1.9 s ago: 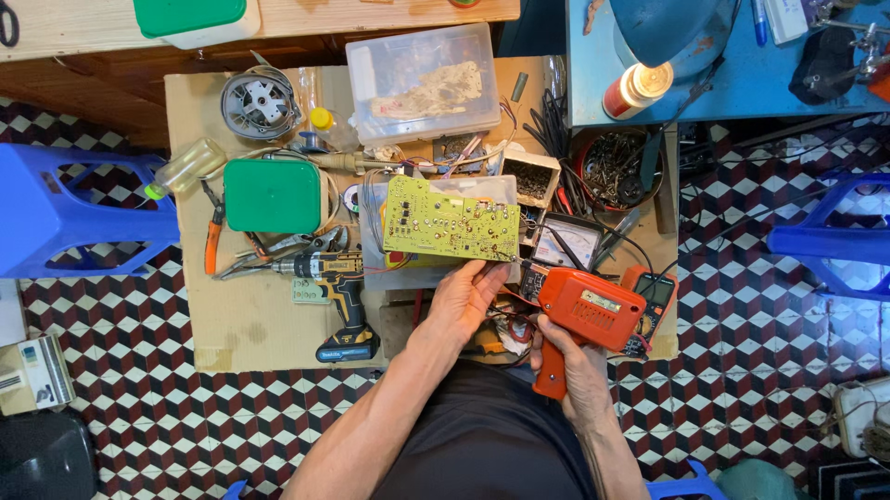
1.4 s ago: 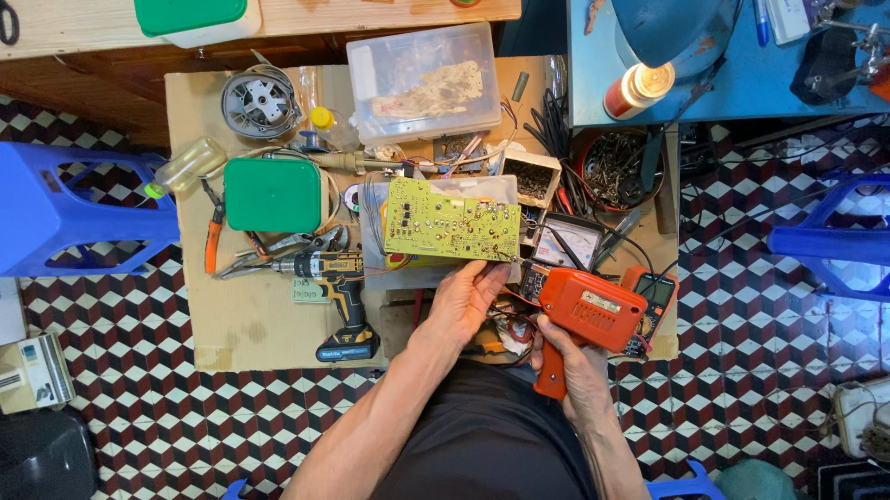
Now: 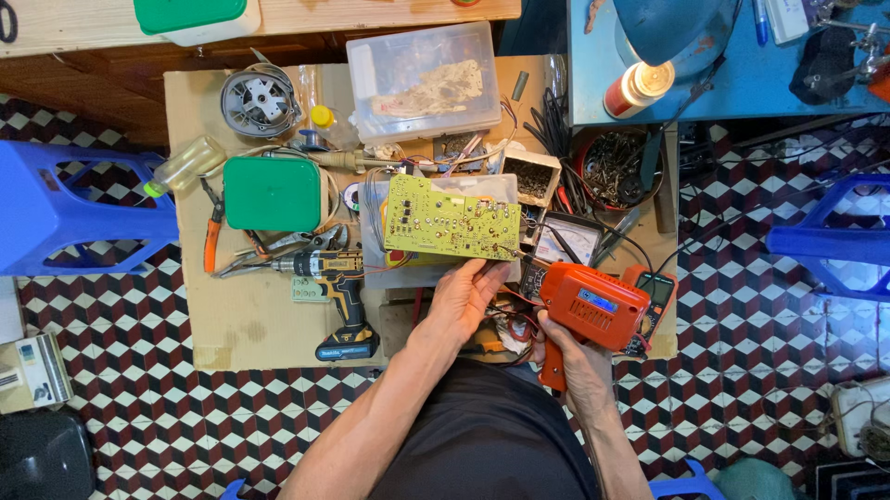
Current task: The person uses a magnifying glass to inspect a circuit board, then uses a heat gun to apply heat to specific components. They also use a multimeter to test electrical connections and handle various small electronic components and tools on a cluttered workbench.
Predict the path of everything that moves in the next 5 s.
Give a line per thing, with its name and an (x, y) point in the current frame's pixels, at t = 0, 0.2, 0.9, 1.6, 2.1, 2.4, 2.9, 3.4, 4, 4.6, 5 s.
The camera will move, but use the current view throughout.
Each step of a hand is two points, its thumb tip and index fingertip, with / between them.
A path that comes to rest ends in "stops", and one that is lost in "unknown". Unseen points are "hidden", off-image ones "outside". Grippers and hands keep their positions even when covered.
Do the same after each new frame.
green circuit board: (451, 222) (451, 222) (452, 222) (451, 221) (452, 221) (450, 225) (451, 229) (454, 251) stops
orange soldering gun: (587, 312) (587, 312) (587, 312) (587, 315) (586, 316) (585, 317) (620, 327) (642, 346) (648, 237) (641, 194) (644, 186)
left hand: (480, 258)/(487, 251) (481, 258)/(488, 252) (480, 258)/(490, 254) (480, 255)/(489, 252) (481, 256)/(490, 254) (481, 257)/(491, 255) (487, 265)/(496, 271) (487, 267)/(495, 274) (493, 282)/(499, 288) (504, 253)/(503, 255) unknown
right hand: (544, 321)/(543, 320) (545, 324)/(542, 322) (545, 322)/(541, 318) (544, 323)/(540, 317) (542, 325)/(541, 317) (542, 324)/(539, 318) (575, 325)/(577, 309) (594, 342)/(596, 328) (648, 266)/(682, 255) (645, 226)/(679, 205) (627, 270)/(625, 259)

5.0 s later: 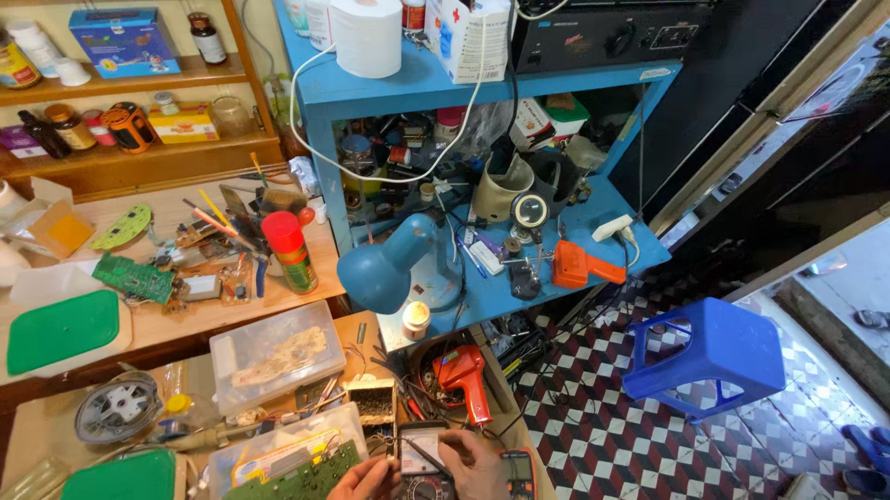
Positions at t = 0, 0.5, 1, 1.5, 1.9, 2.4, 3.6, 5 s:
right hand: (444, 447)/(445, 439) outside outside outside outside outside outside outside

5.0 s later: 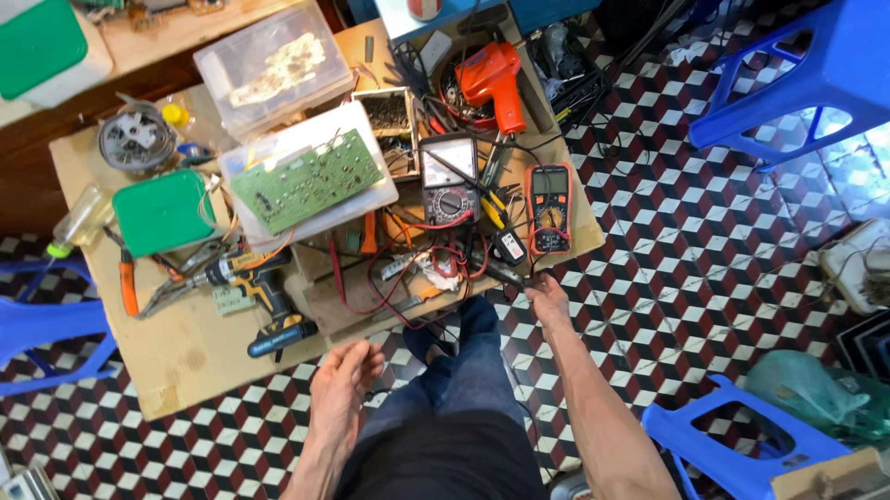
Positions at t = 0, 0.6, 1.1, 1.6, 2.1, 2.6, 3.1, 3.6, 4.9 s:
orange digital multimeter: (549, 210) (549, 210) (549, 210) (549, 210) (549, 210) (561, 211) (494, 289) (283, 380) (195, 214)
left hand: (359, 346)/(364, 342) (390, 331)/(394, 332) (381, 334)/(388, 334) (366, 347)/(371, 345) (382, 336)/(389, 337) (393, 333)/(398, 333) (448, 326)/(455, 310) (251, 411)/(257, 389) (164, 214)/(171, 208)
right hand: (525, 292)/(527, 282) (543, 279)/(552, 271) (463, 199)/(470, 190) (446, 221)/(448, 208) (551, 219)/(566, 216) (539, 243)/(586, 225) (488, 334)/(540, 279) (306, 441)/(307, 348) (377, 356)/(383, 354)

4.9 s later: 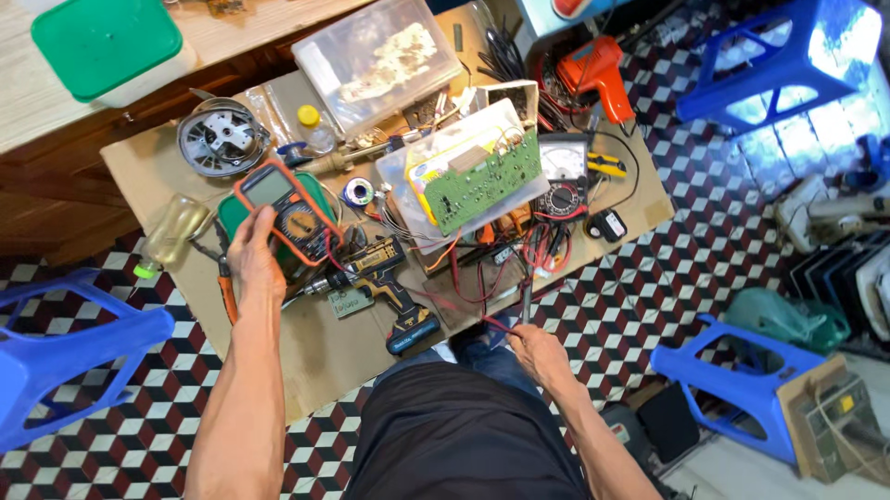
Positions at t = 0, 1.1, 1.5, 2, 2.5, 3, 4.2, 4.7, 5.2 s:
long metal file: (527, 294) (527, 294) (539, 318) (628, 324) outside outside hidden hidden hidden
left hand: (267, 215)/(263, 208) (494, 341)/(493, 336) (451, 337)/(450, 330) (432, 299)/(433, 291) (386, 262)/(384, 257) (385, 248)/(381, 247) (309, 327)/(317, 337) (249, 333)/(259, 337) (265, 330)/(265, 333)
right hand: (509, 337)/(509, 335) (505, 307)/(504, 311) (521, 332)/(514, 335) (629, 337)/(611, 322) outside outside (536, 286)/(510, 296) (727, 266)/(699, 265) (295, 289)/(308, 279)

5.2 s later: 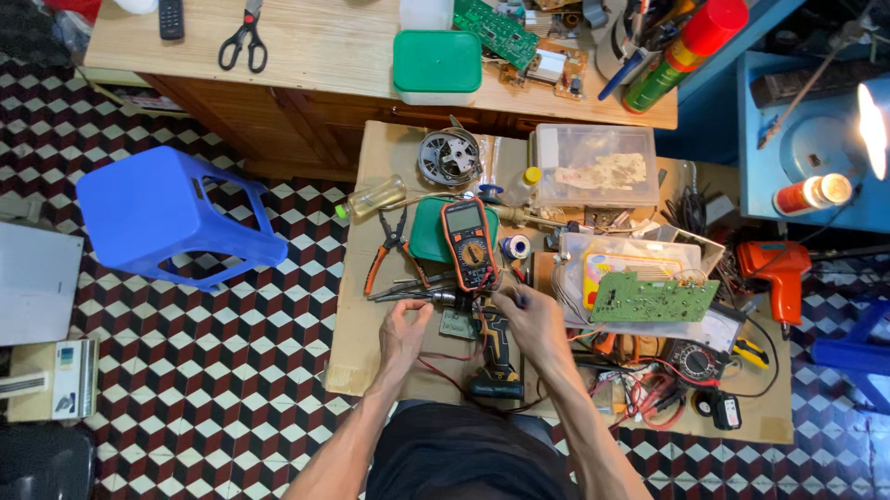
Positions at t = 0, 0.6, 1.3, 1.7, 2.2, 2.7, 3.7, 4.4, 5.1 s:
small electronic component: hidden hidden hidden hidden hidden hidden (576, 312) (534, 306) (499, 301)
red test probe: hidden hidden hidden hidden hidden (527, 338) (600, 339) (544, 336) (529, 304)
left hand: (427, 308)/(420, 309) (438, 314)/(435, 314) (464, 274)/(462, 274) (450, 274)/(447, 275) (447, 284)/(446, 285) (466, 267)/(470, 264) (563, 309)/(564, 299) (527, 314)/(522, 296) (492, 308)/(489, 288)
right hand: (501, 298)/(504, 295) (472, 253)/(485, 254) (473, 241)/(485, 248) (468, 244)/(481, 240) (468, 250)/(475, 236) (504, 331)/(503, 343) (584, 330)/(563, 336) (530, 327)/(520, 340) (535, 309)/(526, 307)

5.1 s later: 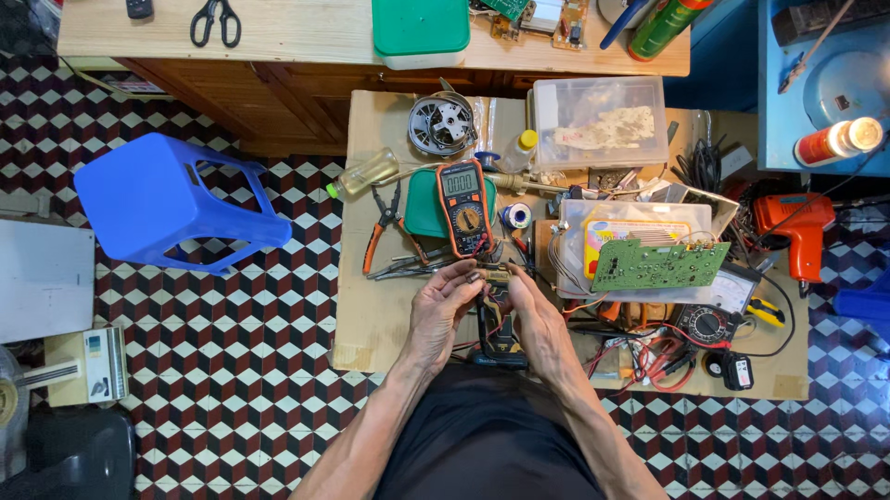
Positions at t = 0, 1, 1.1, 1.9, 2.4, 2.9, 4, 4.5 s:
small electronic component: (480, 276) (483, 285) (482, 284) (489, 288) (493, 290) (482, 286) (434, 274) (444, 277)
red test probe: (512, 278) (498, 295) (497, 294) (503, 298) (507, 299) (510, 295) (491, 236) (491, 235)
black test probe: (481, 322) (479, 322) (479, 321) (484, 327) (486, 330) (471, 329) (440, 315) (447, 317)
left hand: (472, 284)/(470, 263) (477, 290)/(479, 267) (477, 291)/(479, 267) (482, 293)/(487, 271) (487, 295)/(493, 273) (476, 293)/(478, 273) (433, 283)/(430, 267) (445, 283)/(442, 269)
right hand: (517, 284)/(510, 281) (504, 293)/(489, 280) (503, 294)/(489, 281) (509, 296)/(495, 285) (513, 300)/(499, 288) (511, 292)/(499, 288) (478, 238)/(493, 228) (478, 234)/(493, 232)

